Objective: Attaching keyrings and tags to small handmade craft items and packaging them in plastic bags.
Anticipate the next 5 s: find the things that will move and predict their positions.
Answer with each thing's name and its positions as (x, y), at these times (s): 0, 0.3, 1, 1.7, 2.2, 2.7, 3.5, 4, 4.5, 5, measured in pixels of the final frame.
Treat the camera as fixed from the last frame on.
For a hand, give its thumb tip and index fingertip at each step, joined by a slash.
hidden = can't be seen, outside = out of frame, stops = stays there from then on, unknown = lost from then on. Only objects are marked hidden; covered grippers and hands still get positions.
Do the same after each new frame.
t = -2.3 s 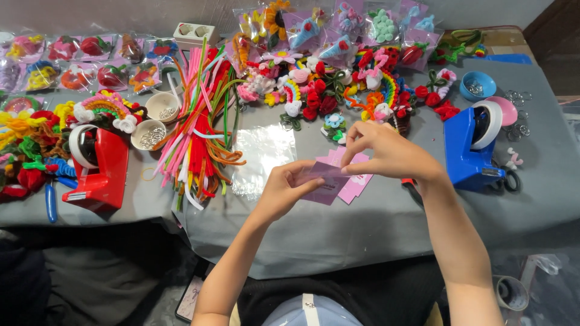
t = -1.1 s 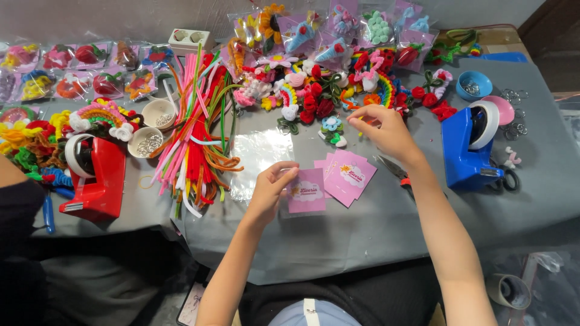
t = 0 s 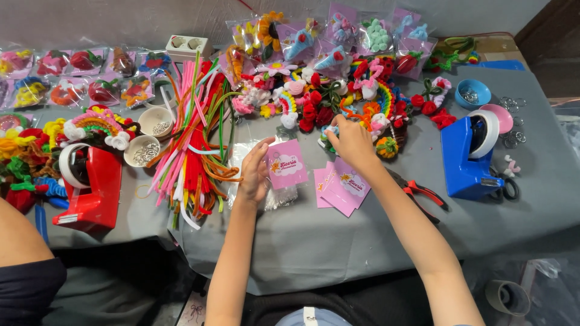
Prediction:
clear plastic bag with pink card: (286, 164) (286, 167) (293, 181) (294, 186) (295, 189) (300, 196) (289, 183) stops
light blue pipe-cleaner flower charm: (331, 133) (333, 127) (334, 120) (322, 133) (318, 159) (312, 175) (337, 129) (316, 168) (313, 177) hidden
left hand: (265, 146)/(273, 141) (270, 149)/(275, 143) (294, 165)/(297, 152) (307, 177)/(303, 150) (311, 180)/(307, 153) (318, 185)/(314, 159) (295, 162)/(285, 143) (339, 164)/(335, 155) (329, 166)/(329, 165) (330, 170)/(336, 168)
right hand: (330, 134)/(335, 128) (331, 130)/(330, 113) (339, 125)/(337, 115) (328, 135)/(325, 123) (326, 155)/(315, 150) (316, 167)/(315, 167) (346, 115)/(342, 106) (332, 155)/(333, 150) (333, 173)/(335, 164) (343, 182)/(339, 178)

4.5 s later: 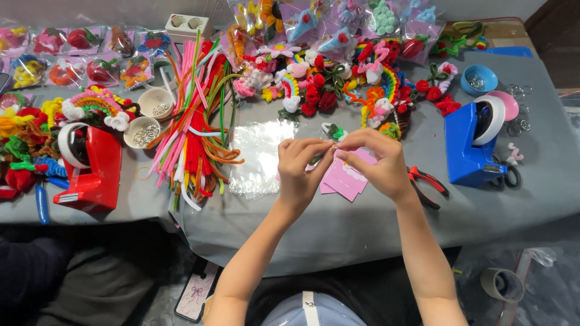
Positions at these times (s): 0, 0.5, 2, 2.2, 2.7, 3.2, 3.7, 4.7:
light blue pipe-cleaner flower charm: (316, 158) hidden hidden (332, 167) (340, 163) (344, 165) (346, 185) (338, 177)
left hand: (333, 148)/(332, 147) (334, 152)/(339, 150) (337, 161)/(341, 156) (338, 166)/(339, 162) (334, 164)/(339, 164) (339, 167)/(341, 165) (347, 185)/(349, 168) (334, 170)/(336, 167)
right hand: (336, 155)/(339, 146) (346, 165)/(342, 161) (346, 167)/(346, 169) (348, 167)/(350, 170) (345, 172)/(349, 175) (351, 171)/(351, 176) (355, 179)/(353, 184) (341, 182)/(345, 170)

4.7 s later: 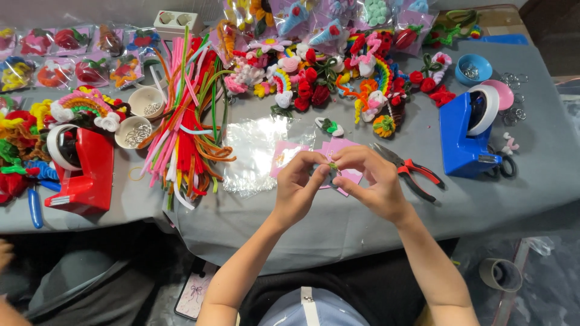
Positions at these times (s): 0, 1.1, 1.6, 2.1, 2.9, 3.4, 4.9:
light blue pipe-cleaner flower charm: (331, 173) (323, 171) (310, 162) (314, 167) (317, 175) (297, 150) (292, 148)
left hand: (326, 166)/(328, 164) (318, 156)/(323, 158) (305, 148)/(309, 148) (310, 155)/(312, 155) (318, 159)/(318, 158) (299, 151)/(298, 138) (299, 154)/(296, 142)
right hand: (334, 178)/(337, 166) (338, 164)/(328, 159) (318, 159)/(321, 145) (326, 153)/(320, 154) (327, 144)/(316, 143) (352, 116)/(341, 104) (492, 95)/(489, 95)

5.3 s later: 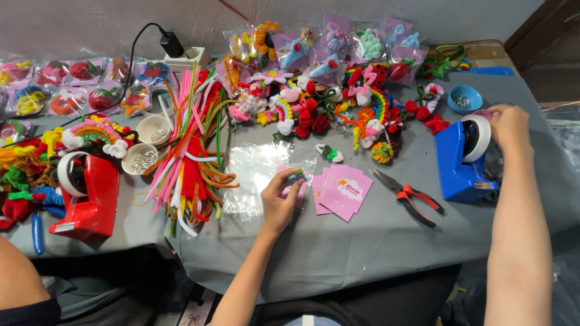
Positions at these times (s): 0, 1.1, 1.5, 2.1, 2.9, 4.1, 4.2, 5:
light blue pipe-cleaner flower charm: (294, 177) (344, 196) (342, 200) (339, 205) (315, 213) (313, 210) (315, 207) (322, 215)
left hand: (301, 182)/(298, 170) (340, 200)/(344, 196) (345, 204)/(343, 200) (343, 204)/(341, 205) (321, 207)/(319, 208) (321, 204)/(319, 204) (324, 201)/(322, 201) (336, 203)/(335, 204)
right hand: (497, 113)/(487, 113) (354, 197)/(378, 193) (347, 203)/(365, 203) (348, 201)/(346, 202) (497, 78)/(495, 71) (466, 74)/(474, 65) (446, 89)/(454, 78) (354, 206)/(359, 200)

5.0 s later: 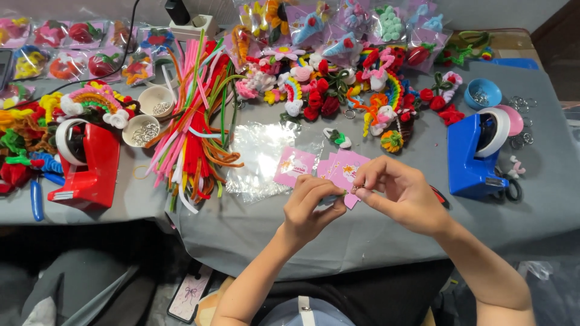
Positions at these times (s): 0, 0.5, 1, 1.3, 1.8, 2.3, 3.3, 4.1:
light blue pipe-cleaner flower charm: (326, 202) (330, 200) (330, 201) (329, 202) (329, 202) (332, 196) (282, 178) (305, 195)
red and black needle-nose pliers: (438, 196) (438, 196) (438, 196) (438, 196) (438, 196) (438, 196) (438, 196) (409, 191)
metal keyring: (359, 187) (361, 189) hidden hidden hidden hidden (297, 185) hidden
left hand: (341, 191)/(341, 192) (342, 191)/(342, 192) (343, 191)/(342, 192) (344, 192)/(341, 192) (342, 193)/(341, 194) (341, 195)/(340, 194) (294, 174)/(291, 173) (315, 191)/(315, 192)
right hand: (360, 194)/(366, 189) (357, 193)/(367, 188) (358, 195)/(370, 191) (355, 197)/(366, 190) (350, 197)/(343, 189) (349, 194)/(347, 194) outside (404, 198)/(407, 197)

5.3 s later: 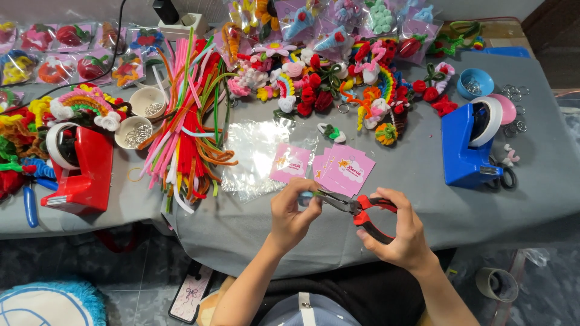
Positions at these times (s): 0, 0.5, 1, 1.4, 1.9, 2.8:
red and black needle-nose pliers: (359, 209) (365, 212) (374, 207) (424, 173) (379, 212) (380, 212)
right hand: (359, 230)/(382, 192) (361, 225)/(377, 204) (372, 221)/(384, 214) (417, 190)/(429, 188) (375, 228)/(390, 226) (386, 225)/(392, 218)

